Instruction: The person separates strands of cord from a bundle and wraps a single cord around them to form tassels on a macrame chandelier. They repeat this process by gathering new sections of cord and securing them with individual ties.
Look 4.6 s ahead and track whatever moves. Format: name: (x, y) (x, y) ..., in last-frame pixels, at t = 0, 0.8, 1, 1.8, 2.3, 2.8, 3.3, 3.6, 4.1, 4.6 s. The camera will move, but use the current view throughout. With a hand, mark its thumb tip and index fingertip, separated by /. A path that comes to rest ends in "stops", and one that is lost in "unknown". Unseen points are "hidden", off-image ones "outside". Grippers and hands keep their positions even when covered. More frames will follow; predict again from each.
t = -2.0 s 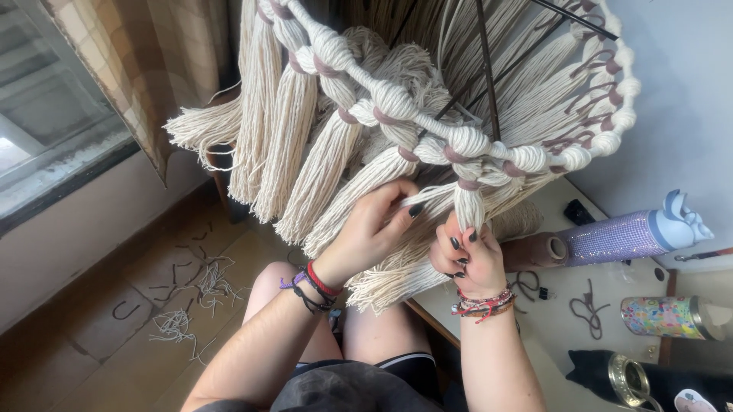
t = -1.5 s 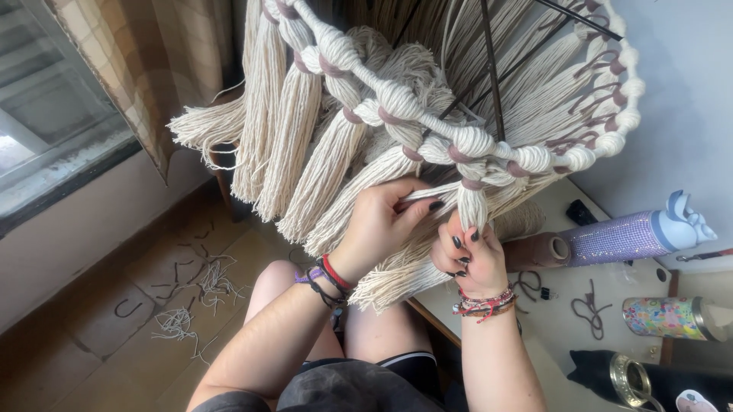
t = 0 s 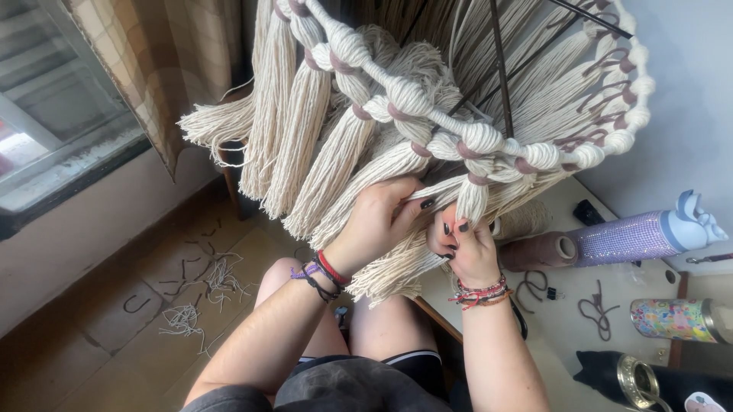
left hand: (423, 202)/(418, 204) (425, 193)/(424, 188) (444, 200)/(442, 190) (439, 220)/(430, 221) (429, 223)/(425, 218) (427, 215)/(424, 209) (411, 216)/(416, 209) (429, 228)/(429, 208) (422, 215)/(425, 214) (429, 207)/(429, 205)
right hand: (463, 218)/(446, 232) (465, 220)/(448, 233) (468, 219)/(448, 232) (451, 217)/(454, 231) (435, 204)/(444, 218) (436, 205)/(445, 219) (441, 210)/(451, 212) (433, 205)/(442, 205) (436, 200)/(447, 208) (433, 201)/(442, 200)

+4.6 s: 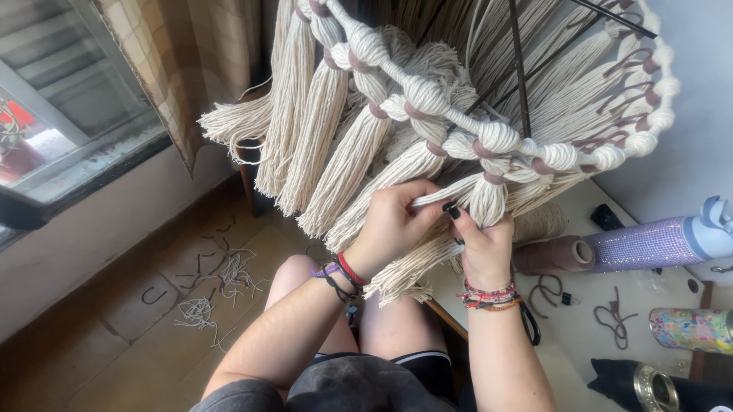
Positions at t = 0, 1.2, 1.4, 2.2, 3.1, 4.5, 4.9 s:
cream macrame cord bundle: (487, 205) (486, 205) (486, 204) (484, 205) (482, 205) (490, 215) (500, 216)
left hand: (441, 206)/(442, 204) (430, 213)/(425, 210) (428, 211)/(423, 208) (431, 216)/(429, 202) (419, 217)/(415, 216) (433, 240)/(435, 252) (453, 223)/(453, 202)
right hand: (445, 201)/(455, 199) (445, 203)/(455, 215) (447, 203)/(456, 216) (445, 204)/(445, 209) (443, 206)/(445, 216) (472, 233)/(466, 233) (505, 241)/(490, 256)

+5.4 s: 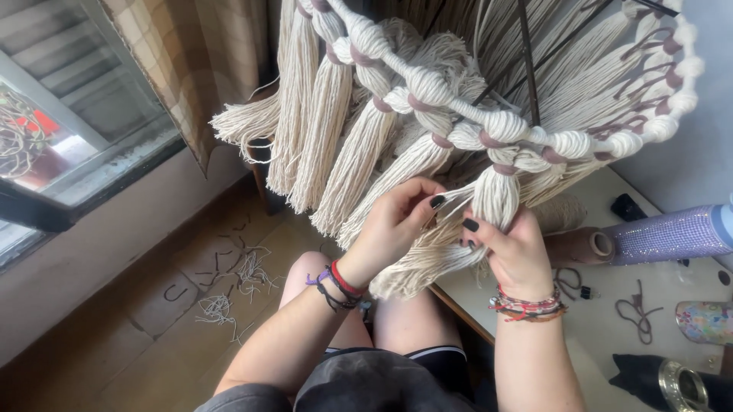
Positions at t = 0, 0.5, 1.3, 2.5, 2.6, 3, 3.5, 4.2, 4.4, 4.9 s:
left hand: (433, 201)/(442, 197) (442, 216)/(441, 207) (435, 212)/(437, 208) (427, 204)/(427, 204) (425, 204)/(425, 202) (425, 206)/(426, 205) (427, 210)/(427, 211) (423, 211)/(426, 209) (424, 212)/(427, 206) (419, 216)/(421, 215)
right hand: (472, 220)/(472, 218) (457, 192)/(467, 200) (448, 198)/(454, 202) (451, 196)/(455, 207) (452, 198)/(456, 211) (445, 200)/(453, 205) (445, 210)/(450, 207) (441, 203)/(448, 206) (449, 203)/(453, 198) (445, 201)/(449, 213)

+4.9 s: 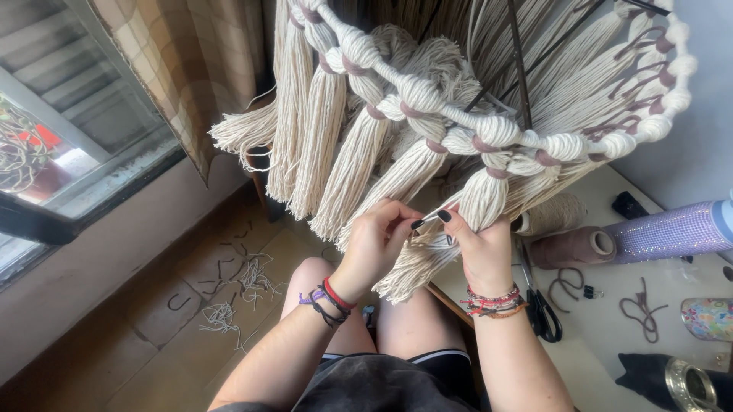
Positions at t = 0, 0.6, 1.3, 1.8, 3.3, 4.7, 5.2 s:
cream macrame cord bundle: (482, 201) (476, 204) (429, 199) (445, 192) (467, 184) stops
left hand: (416, 221)/(419, 220) (422, 232)/(431, 221) (442, 232)/(443, 229) (447, 228)/(459, 197) (497, 200)/(492, 211) (486, 192)/(493, 181) (492, 190)/(496, 181)
right hand: (442, 205)/(446, 218) (438, 211)/(442, 222) (403, 272)/(406, 260) (466, 285)/(459, 268) (491, 215)/(490, 220) (485, 208)/(481, 220) (502, 213)/(499, 216)

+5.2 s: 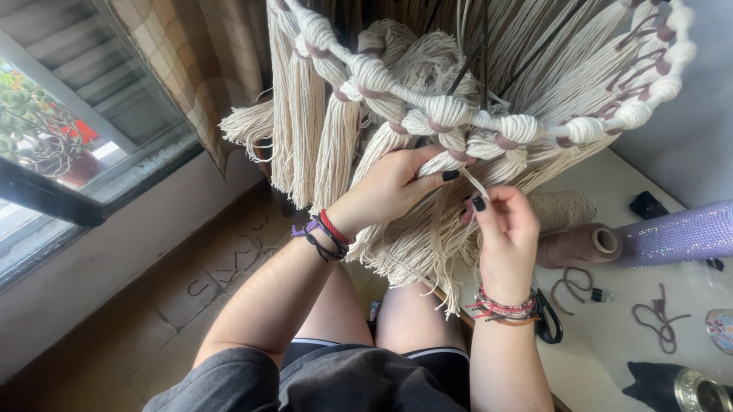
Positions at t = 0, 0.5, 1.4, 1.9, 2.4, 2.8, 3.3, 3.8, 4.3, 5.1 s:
cream macrame cord bundle: (438, 166) (438, 166) (428, 174) (425, 172) (426, 175) (424, 175) (425, 176) (426, 176) (424, 182) (429, 172)
left hand: (456, 169)/(463, 162) (458, 171)/(466, 161) (440, 194)/(436, 184) (431, 190)/(431, 179) (432, 200)/(426, 192) (428, 197)/(421, 191) (427, 198)/(423, 191) (428, 198)/(421, 191) (420, 209)/(420, 201) (426, 193)/(435, 176)
right hand: (476, 196)/(475, 201) (460, 190)/(460, 198) (449, 194)/(454, 204) (449, 196)/(453, 209) (441, 205)/(443, 211) (456, 201)/(456, 209) (453, 204)/(451, 210) (443, 205)/(447, 212) (431, 215)/(437, 222) (458, 181)/(461, 181)

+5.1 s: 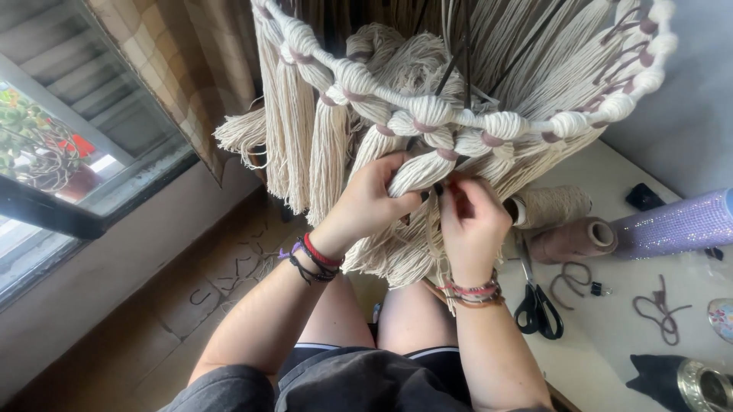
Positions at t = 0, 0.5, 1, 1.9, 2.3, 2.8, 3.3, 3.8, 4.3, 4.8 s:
left hand: (415, 195)/(423, 178) (428, 191)/(428, 182) (430, 193)/(425, 185) (430, 191)/(427, 182) (430, 193)/(427, 186) (426, 196)/(424, 189) (424, 197)/(423, 187) stops
right hand: (446, 182)/(449, 182) (446, 192)/(445, 200) (447, 194)/(450, 186) (431, 203)/(447, 220) (462, 204)/(466, 202) (435, 204)/(444, 212) (433, 201)/(441, 208) (432, 205)/(439, 210) (434, 202)/(441, 211) (439, 200)/(440, 202)

